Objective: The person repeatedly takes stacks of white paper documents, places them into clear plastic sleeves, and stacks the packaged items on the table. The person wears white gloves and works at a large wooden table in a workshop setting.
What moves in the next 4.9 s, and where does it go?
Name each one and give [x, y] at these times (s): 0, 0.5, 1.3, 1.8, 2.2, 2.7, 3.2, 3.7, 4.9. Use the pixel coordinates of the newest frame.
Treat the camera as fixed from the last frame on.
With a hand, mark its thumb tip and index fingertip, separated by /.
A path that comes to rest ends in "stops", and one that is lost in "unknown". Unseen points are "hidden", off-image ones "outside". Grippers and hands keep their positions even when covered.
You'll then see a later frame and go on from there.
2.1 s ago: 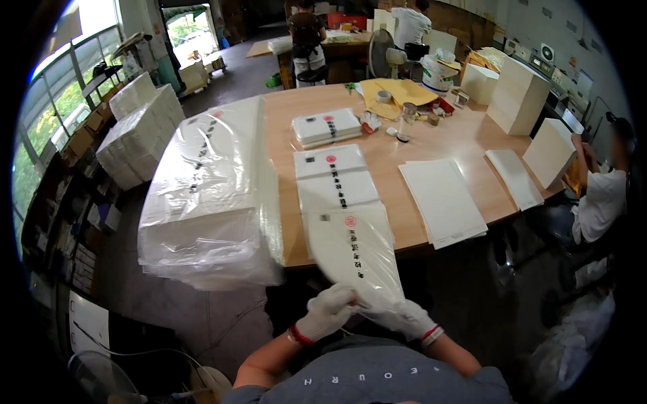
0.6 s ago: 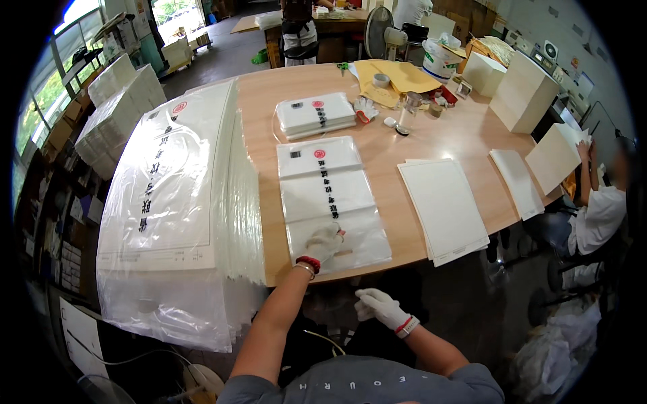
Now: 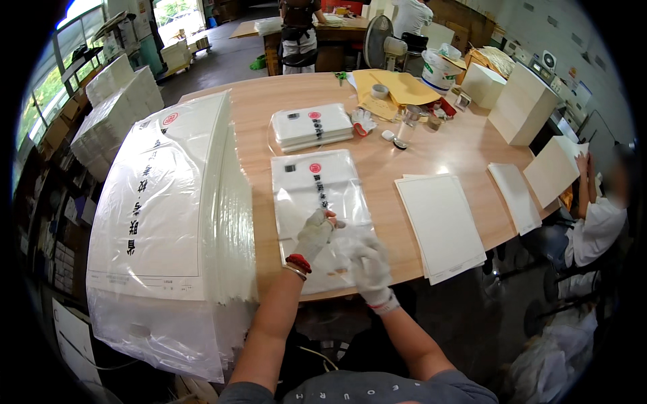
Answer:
clear printed plastic sleeve: [323, 212] [331, 229] [326, 226] [326, 226] [326, 226] [329, 208] [323, 207] [338, 259] [198, 189]
set of white paper sheets: [442, 224] [442, 224] [409, 272] [406, 263] [435, 265] [367, 256] [336, 277] [345, 304] [194, 166]
left hand: [333, 219]/[334, 217] [331, 248]/[326, 229] [387, 304]/[390, 296] [387, 334]/[390, 304] [354, 232]/[357, 223] [368, 257]/[369, 244] [295, 254]/[290, 242] [304, 324]/[297, 320] [114, 379]/[133, 380]
right hand: [346, 260]/[353, 248] [373, 291]/[372, 282] [415, 318]/[415, 308] [394, 299]/[396, 290] [424, 316]/[430, 301] [375, 268]/[390, 246] [373, 251]/[377, 233] [386, 323]/[394, 300] [305, 284]/[279, 269]

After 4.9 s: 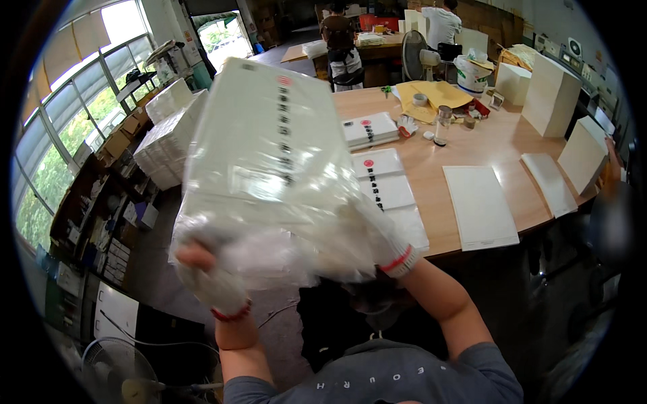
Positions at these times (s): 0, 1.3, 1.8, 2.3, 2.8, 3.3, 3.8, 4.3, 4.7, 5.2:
clear printed plastic sleeve: [278, 162] [238, 160] stops
set of white paper sheets: [275, 146] [238, 160] stops
clear printed plastic sleeve: [389, 200] [375, 202] [373, 196] [375, 210] [377, 208] [377, 208] [374, 208] [383, 202] [375, 196] [382, 226]
set of white paper sheets: [480, 205] [480, 205] [480, 205] [480, 205] [470, 222] [455, 236] [459, 240] [416, 241] [387, 249] [387, 276]
left hand: [192, 254]/[209, 259] [381, 225]/[377, 228] [384, 199]/[384, 197] [384, 216]/[380, 197] [436, 261]/[441, 263] [435, 304]/[431, 276] [409, 237]/[411, 228] [433, 227]/[437, 214] [382, 237]/[384, 229] [348, 285]/[346, 279]
right hand: [351, 219]/[334, 213] [387, 228]/[380, 231] [381, 224]/[383, 213] [424, 257]/[424, 247] [452, 257]/[455, 256] [445, 273]/[447, 265] [459, 271]/[461, 266] [433, 261]/[435, 250] [409, 222]/[419, 212] [421, 272]/[430, 248]

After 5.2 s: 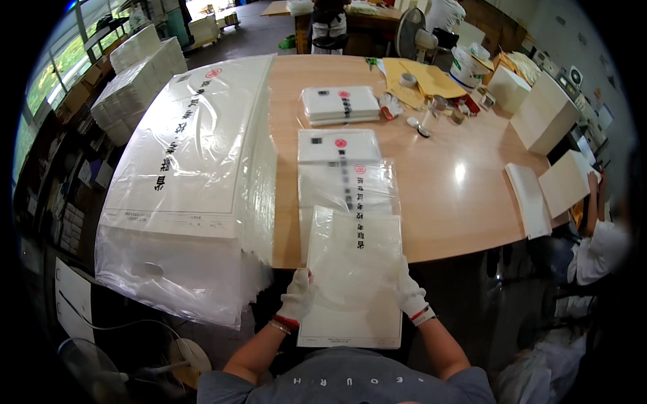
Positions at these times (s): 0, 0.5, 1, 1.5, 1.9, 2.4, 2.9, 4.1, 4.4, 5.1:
clear printed plastic sleeve: [354, 222] [358, 281] [366, 272] [175, 148] [193, 123] stops
set of white paper sheets: [353, 278] [359, 278] [365, 271] [175, 139] [193, 123] stops
left hand: [309, 283]/[307, 277] [311, 344]/[310, 343] [356, 341]/[358, 339] [84, 226]/[92, 227] [275, 299]/[282, 304] [400, 289]/[404, 282] [429, 262]/[441, 246] [440, 267]/[453, 246] stops
right hand: [391, 280]/[405, 256] [388, 347]/[383, 340] [384, 319]/[372, 307] [225, 272]/[216, 267] [349, 282]/[340, 277] [421, 322]/[418, 322] [492, 287]/[487, 287] [518, 237]/[529, 232] [518, 238]/[529, 232] [505, 231]/[514, 226]

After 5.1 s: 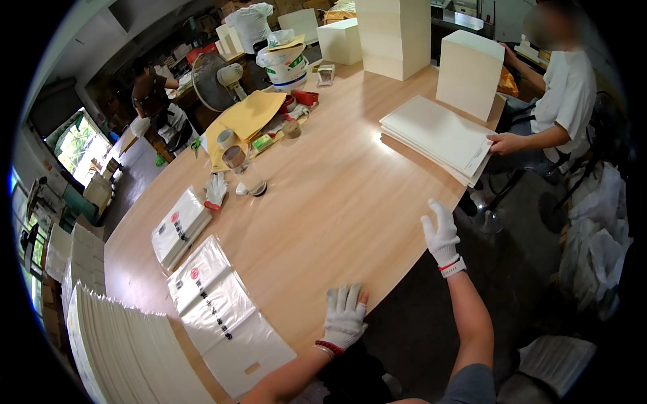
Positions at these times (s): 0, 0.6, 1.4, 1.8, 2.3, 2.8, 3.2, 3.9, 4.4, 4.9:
thick stack of white paper: [438, 137] [434, 139] [385, 212] [363, 236] [342, 253] stops
clear printed plastic sleeve: [222, 318] [222, 318] [222, 318] [222, 318] [222, 318] [229, 315] [237, 311] [226, 338] [231, 330] [231, 330]
set of white paper sheets: hidden hidden hidden hidden hidden hidden hidden [332, 275] [331, 310] [319, 378]
left hand: [366, 324]/[365, 294] [369, 324]/[366, 296] [365, 313]/[338, 288] [348, 321]/[323, 301] [267, 367]/[257, 363] [248, 354]/[249, 349] [213, 341]/[215, 336] outside/[200, 400] [315, 382]/[332, 370] outside/[317, 394]
right hand: [426, 218]/[433, 203] [456, 180]/[460, 171] [398, 171]/[412, 173] [376, 194]/[395, 197] [353, 230]/[363, 207] [281, 370]/[279, 364] [291, 353]/[297, 344] [345, 341]/[336, 317] [352, 349]/[348, 344] [347, 384]/[340, 374]

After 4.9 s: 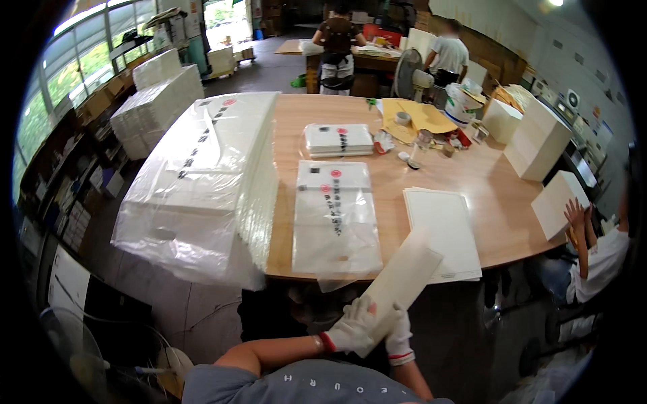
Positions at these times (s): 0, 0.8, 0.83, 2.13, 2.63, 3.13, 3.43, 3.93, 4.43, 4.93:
clear printed plastic sleeve: [336, 224] [348, 231] [346, 227] [345, 278] [337, 253] [202, 149] [204, 141] stops
set of white paper sheets: [399, 286] [367, 276] [362, 274] [346, 274] [336, 255] [201, 142] stops
left hand: [369, 332]/[372, 305] [385, 293]/[388, 279] [378, 288]/[381, 275] [289, 339]/[291, 337] [314, 329]/[312, 326] [118, 211]/[121, 212] [216, 291]/[218, 289] [338, 270]/[336, 267] [343, 241]/[340, 243] [347, 218]/[347, 214]
right hand: [400, 309]/[394, 302] [376, 304]/[384, 288] [372, 303]/[383, 286] [382, 348]/[384, 337] [359, 310]/[348, 299] [222, 244]/[214, 242] [349, 307]/[352, 294] [377, 329]/[384, 325] [349, 259]/[344, 258] [339, 248]/[339, 243]

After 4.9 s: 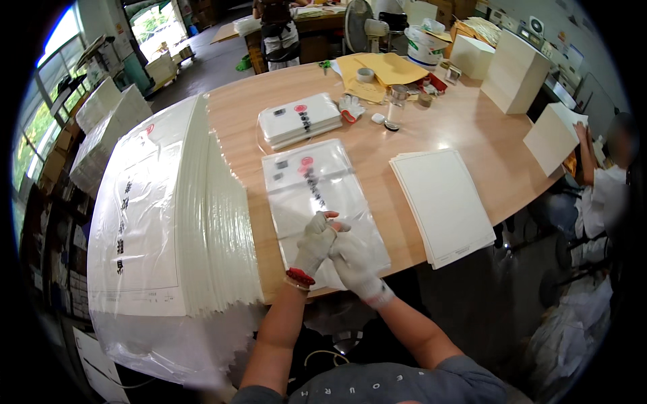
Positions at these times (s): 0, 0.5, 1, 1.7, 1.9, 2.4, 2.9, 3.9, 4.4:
clear printed plastic sleeve: [321, 210] [329, 229] [323, 227] [323, 227] [323, 227] [336, 222] [327, 208] [349, 301] [353, 284]
set of white paper sheets: [444, 204] [444, 204] [450, 214] [427, 263] [439, 261] [382, 268] [344, 273] [348, 305] [353, 292]
left hand: [335, 222]/[334, 215] [340, 261]/[329, 231] [403, 295]/[408, 286] [406, 333]/[404, 299] [361, 273]/[346, 247] [403, 274]/[404, 259] [314, 262]/[307, 250] [322, 377]/[323, 367] [341, 356]/[344, 356]
right hand: [336, 258]/[335, 253] [399, 280]/[402, 266] [442, 257]/[441, 253] [411, 296]/[414, 284] [427, 301]/[432, 285] [404, 291]/[404, 275] [376, 244]/[385, 223] [397, 358]/[395, 340] [398, 327]/[390, 321]

